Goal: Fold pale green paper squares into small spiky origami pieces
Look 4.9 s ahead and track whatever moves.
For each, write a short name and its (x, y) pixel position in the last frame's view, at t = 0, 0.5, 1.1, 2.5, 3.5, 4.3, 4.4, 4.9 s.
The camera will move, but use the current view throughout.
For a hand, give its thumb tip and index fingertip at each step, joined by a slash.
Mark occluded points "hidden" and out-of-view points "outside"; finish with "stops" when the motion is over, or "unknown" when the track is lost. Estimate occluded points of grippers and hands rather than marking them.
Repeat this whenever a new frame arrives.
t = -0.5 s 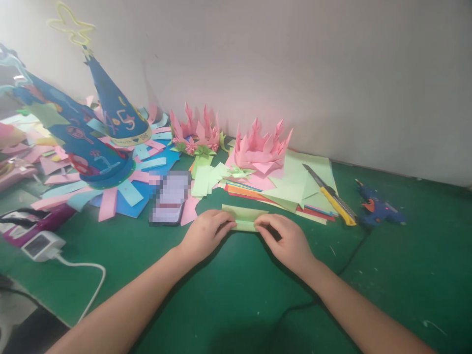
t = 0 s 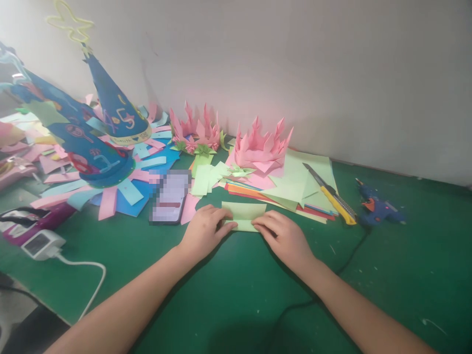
left hand: (235, 223)/(231, 222) (231, 221)/(228, 221) (230, 219)/(228, 222) (230, 220)/(229, 223) (228, 236)/(247, 227) (214, 231)/(227, 240) (218, 232)/(229, 240) (217, 228)/(232, 237)
right hand: (258, 224)/(252, 227) (258, 223)/(257, 222) (257, 223)/(253, 225) (257, 222)/(257, 226) (256, 224)/(254, 227) (261, 230)/(264, 240) (258, 234)/(255, 236) (268, 225)/(272, 241)

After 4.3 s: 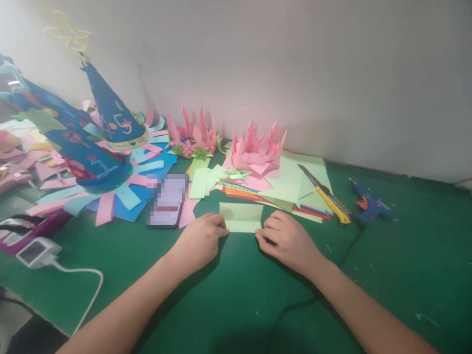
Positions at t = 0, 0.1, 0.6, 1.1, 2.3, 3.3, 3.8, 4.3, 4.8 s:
pale green paper square: (241, 217) (241, 218) (241, 217) (243, 219) (241, 235) (250, 225) stops
left hand: (212, 234)/(225, 243) (216, 234)/(227, 242) (215, 230)/(230, 239) (227, 226)/(231, 229) (218, 221)/(232, 225) (240, 226)/(231, 214) (244, 229)/(235, 232) (243, 227)/(234, 232) (243, 231)/(235, 222)
right hand: (259, 232)/(262, 242) (255, 235)/(253, 237) (264, 226)/(269, 242) (258, 222)/(254, 200) (265, 233)/(245, 239) (252, 226)/(253, 205) (248, 233)/(252, 207) stops

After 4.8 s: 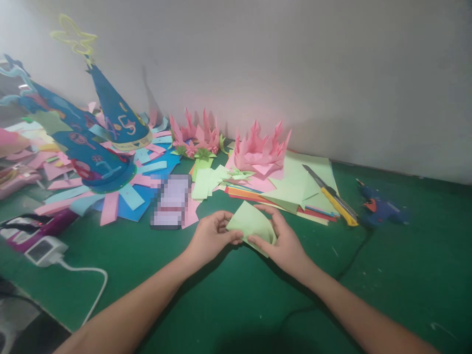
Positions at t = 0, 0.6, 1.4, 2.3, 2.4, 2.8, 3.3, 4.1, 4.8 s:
pale green paper square: (251, 225) (251, 227) (247, 232) (247, 233) (247, 232) (247, 233) (245, 232) (249, 235) (251, 236)
left hand: (246, 233)/(239, 223) (232, 215)/(227, 205) (233, 230)/(242, 222) (240, 234)/(246, 236) (240, 234)/(245, 236) (240, 236)/(247, 237) (241, 234)/(244, 238) (241, 236)/(249, 236) (239, 237)/(253, 231)
right hand: (253, 236)/(255, 209) (254, 235)/(254, 208) (260, 224)/(250, 216) (260, 233)/(248, 231) (261, 234)/(248, 230) (261, 235)/(247, 231) (262, 237)/(246, 235) (260, 234)/(247, 217) (260, 235)/(249, 213)

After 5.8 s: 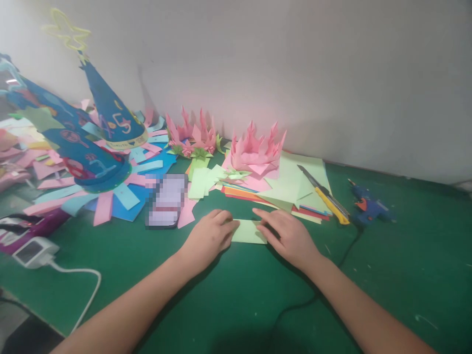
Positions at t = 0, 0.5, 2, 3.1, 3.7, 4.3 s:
pale green paper square: (247, 232) (240, 231) (243, 234) (242, 222) (243, 231) (241, 220)
left hand: (231, 231)/(240, 227) (230, 231)/(227, 215) (241, 235)/(243, 236) (228, 223)/(231, 224) (236, 231)/(240, 232) (219, 220)/(221, 219)
right hand: (259, 227)/(252, 212) (250, 234)/(248, 223) (248, 234)/(245, 237) (266, 223)/(268, 226) (247, 232)/(247, 237) (257, 221)/(259, 226)

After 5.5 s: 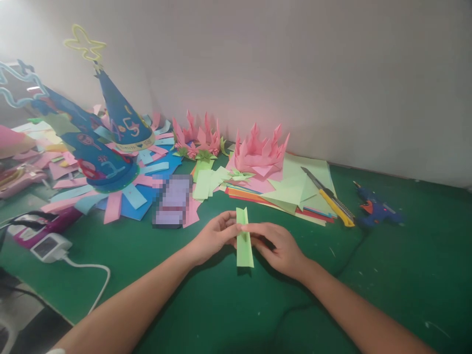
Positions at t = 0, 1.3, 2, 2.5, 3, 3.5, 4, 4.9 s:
pale green paper square: (244, 239) (244, 234) (247, 228) (245, 234) (244, 236) (243, 238) (243, 237) (242, 233)
left hand: (246, 225)/(245, 221) (242, 229)/(243, 224) (243, 229)/(248, 226) (244, 232)/(244, 224) (246, 235)/(244, 224) (244, 227)/(238, 232) (242, 226)/(240, 227) (241, 221)/(234, 227)
right hand: (252, 239)/(239, 230) (250, 236)/(243, 240) (249, 231)/(255, 238) (250, 230)/(255, 228) (249, 231)/(257, 237) (251, 230)/(255, 237) (250, 228)/(258, 238) (248, 233)/(258, 243)

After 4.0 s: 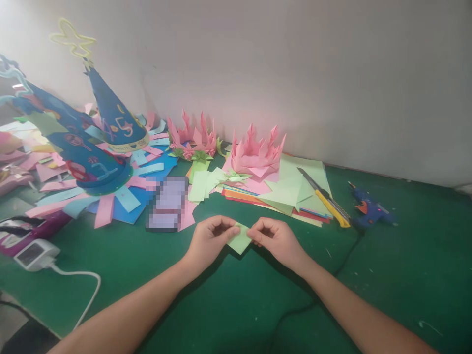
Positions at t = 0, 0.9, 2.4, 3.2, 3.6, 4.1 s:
pale green paper square: (240, 240) (239, 236) (238, 230) (237, 226) (238, 230) (238, 231)
left hand: (239, 228)/(237, 229) (237, 223)/(231, 229) (231, 218)/(231, 228) (230, 218)/(227, 225) stops
right hand: (247, 230)/(255, 240) (244, 236)/(254, 246) (238, 246)/(244, 247) (249, 236)/(245, 252) (243, 231)/(246, 255) (239, 241)/(246, 265)

